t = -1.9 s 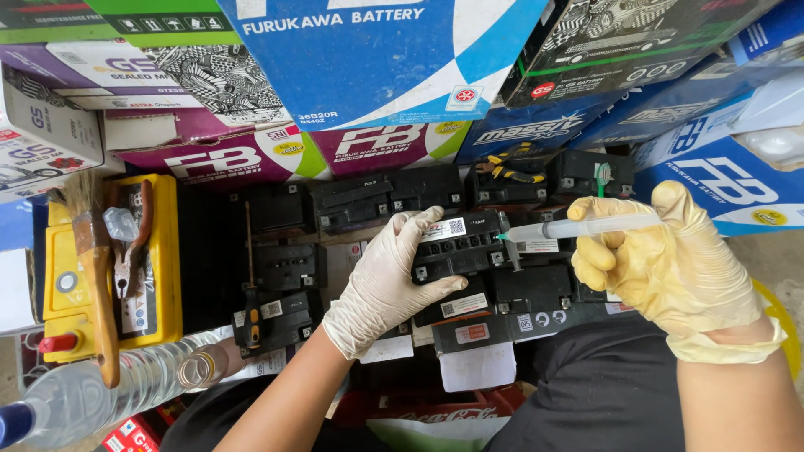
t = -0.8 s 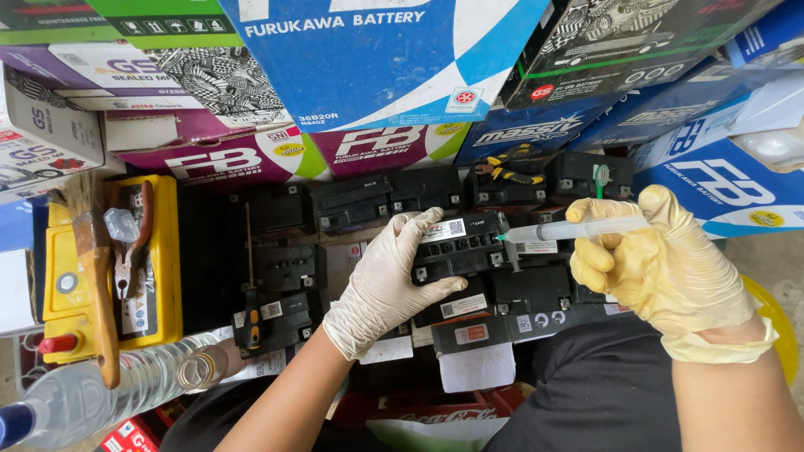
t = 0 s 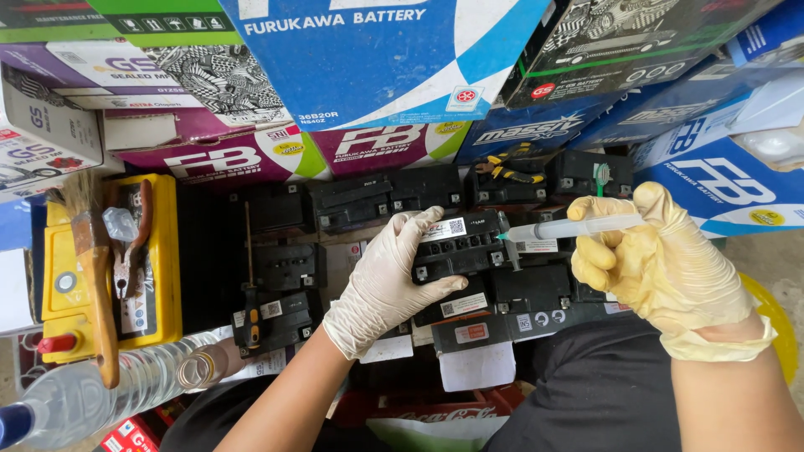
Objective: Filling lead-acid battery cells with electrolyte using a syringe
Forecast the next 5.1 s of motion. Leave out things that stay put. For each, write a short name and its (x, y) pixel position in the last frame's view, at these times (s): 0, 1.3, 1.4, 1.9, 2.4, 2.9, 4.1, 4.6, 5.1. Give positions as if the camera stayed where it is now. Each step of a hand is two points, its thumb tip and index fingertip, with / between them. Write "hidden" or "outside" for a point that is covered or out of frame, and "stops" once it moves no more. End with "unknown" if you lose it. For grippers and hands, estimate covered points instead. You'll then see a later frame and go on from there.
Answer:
right hand: (650, 190)/(636, 216) (636, 188)/(627, 216) (636, 188)/(627, 215) (642, 197)/(566, 224) (639, 198)/(563, 225) (634, 188)/(570, 222) (628, 192)/(622, 220) (631, 196)/(619, 212) (628, 189)/(571, 219)

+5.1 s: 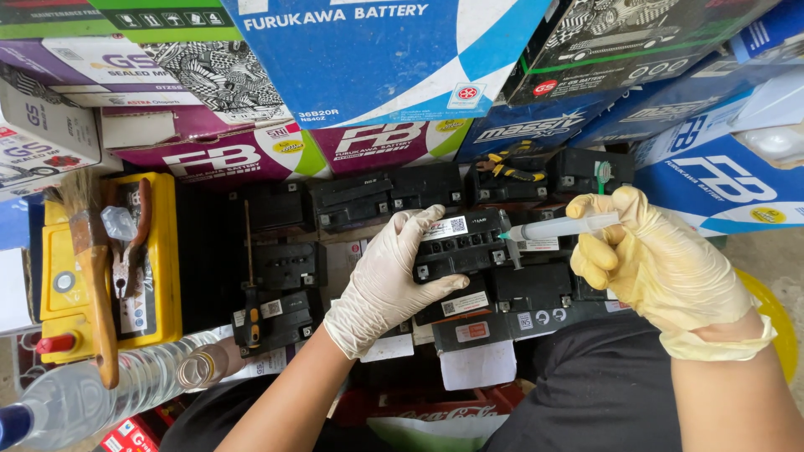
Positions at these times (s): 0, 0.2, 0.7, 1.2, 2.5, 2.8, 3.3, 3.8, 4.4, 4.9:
clear plastic syringe with green needle hub: (558, 227) (558, 227) (556, 228) (554, 229) (552, 229) (552, 229) (551, 219) (560, 201) (549, 160) (531, 152)
right hand: (631, 187)/(573, 218) (631, 191)/(572, 217) (625, 190)/(575, 215) (619, 198)/(592, 212) (612, 196)/(573, 218) (607, 194)/(574, 220) (568, 219)/(546, 193) (595, 174)/(573, 161) (592, 92)/(563, 92) (553, 112)/(527, 117)

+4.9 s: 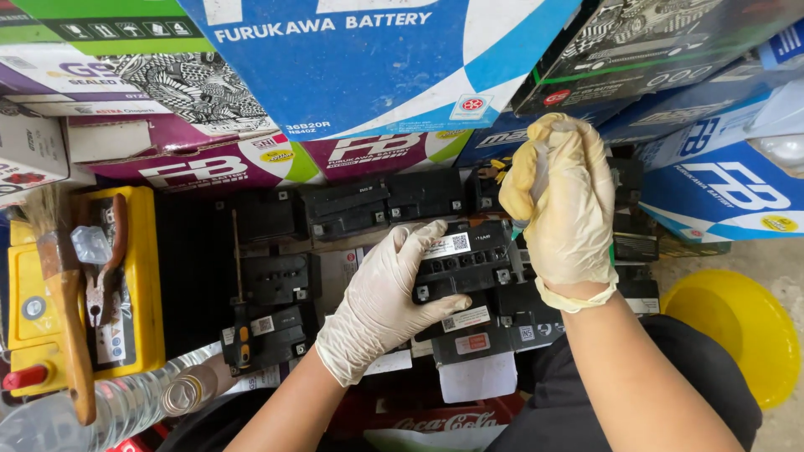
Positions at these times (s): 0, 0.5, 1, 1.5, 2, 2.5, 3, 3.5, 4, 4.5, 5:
clear plastic syringe with green needle hub: (540, 173) (538, 168) (543, 161) (544, 163) (570, 161) (582, 171) (577, 183) (551, 184) (549, 185) (575, 193) (711, 401)
left hand: (467, 304)/(442, 225) (466, 304)/(442, 227) (464, 305)/(442, 228) (465, 305)/(441, 228) (464, 306)/(442, 227) (464, 305)/(442, 228) (464, 305)/(442, 228) (465, 306)/(442, 228) (465, 305)/(442, 227) (463, 311)/(435, 217) outside/(637, 409)
right hand: (566, 131)/(537, 134) (563, 129)/(527, 140) (556, 121)/(532, 133) (564, 114)/(528, 122) (591, 109)/(561, 112) (633, 136)/(572, 152) (638, 143)/(561, 206) (589, 159)/(536, 145) (579, 150)/(538, 163) (567, 202)/(566, 163) (683, 362)/(743, 360)

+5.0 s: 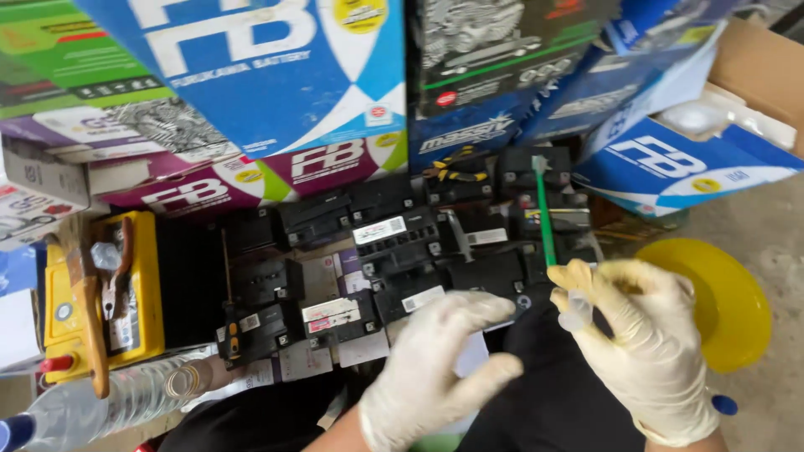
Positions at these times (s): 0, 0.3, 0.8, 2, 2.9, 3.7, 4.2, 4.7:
clear plastic syringe with green needle hub: (577, 309) (698, 330) (728, 327) (729, 294) (670, 321) (661, 267) (514, 232) (493, 238)
left hand: (517, 368)/(506, 314) (685, 378)/(690, 357) (724, 360)/(715, 350) (729, 320)/(732, 290) (686, 319)/(685, 291) (590, 312)/(594, 285) (486, 362)/(488, 336) (475, 367)/(476, 343)
right hand: (565, 287)/(580, 265) (660, 341)/(669, 312) (671, 363)/(750, 323) (680, 333)/(694, 307) (633, 330)/(632, 318) (624, 319)/(630, 295) (519, 284)/(508, 270) (503, 288)/(488, 261)

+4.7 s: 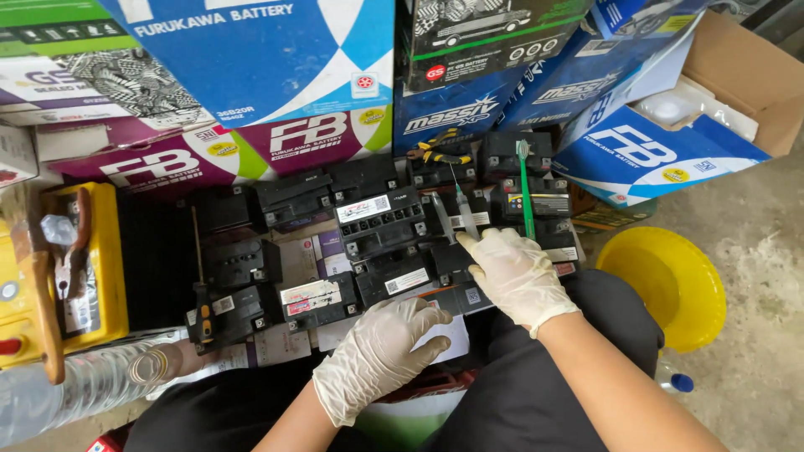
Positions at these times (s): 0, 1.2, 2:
clear plastic syringe with green needle hub: (466, 216) hidden (428, 224)
left hand: (446, 341)/(447, 317) (232, 280)/(224, 257) (241, 272)/(231, 249)
right hand: (475, 265)/(461, 238) (366, 221)/(339, 189) (450, 164)/(446, 116)

